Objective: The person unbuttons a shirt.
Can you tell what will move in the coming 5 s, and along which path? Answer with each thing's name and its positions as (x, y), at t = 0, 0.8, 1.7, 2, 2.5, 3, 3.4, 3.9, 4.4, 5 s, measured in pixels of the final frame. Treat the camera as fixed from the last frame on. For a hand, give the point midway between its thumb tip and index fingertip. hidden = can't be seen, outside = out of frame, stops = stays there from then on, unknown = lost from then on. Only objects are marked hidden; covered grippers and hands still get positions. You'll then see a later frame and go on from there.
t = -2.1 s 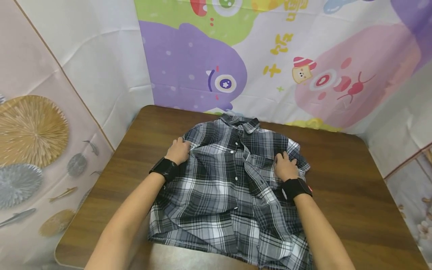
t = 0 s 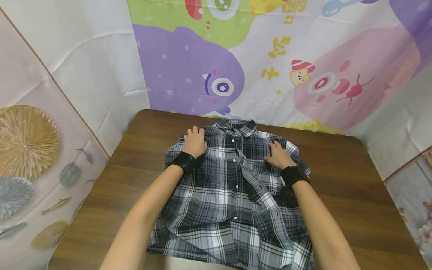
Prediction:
left hand: (202, 137) (214, 179) (210, 200) (208, 192) (214, 201) (207, 193) (208, 187) (244, 167) (246, 169) (230, 165)
right hand: (263, 149) (262, 176) (230, 211) (225, 215) (229, 241) (254, 209) (271, 214) (260, 214) (241, 231) (240, 223)

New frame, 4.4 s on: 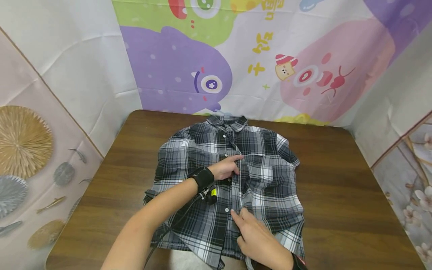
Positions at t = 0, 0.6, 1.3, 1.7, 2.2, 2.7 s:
left hand: (237, 163) (221, 160) (189, 171) (191, 168) (191, 169) (189, 173)
right hand: (231, 221) (231, 213) (259, 183) (268, 179) (272, 179) (274, 178)

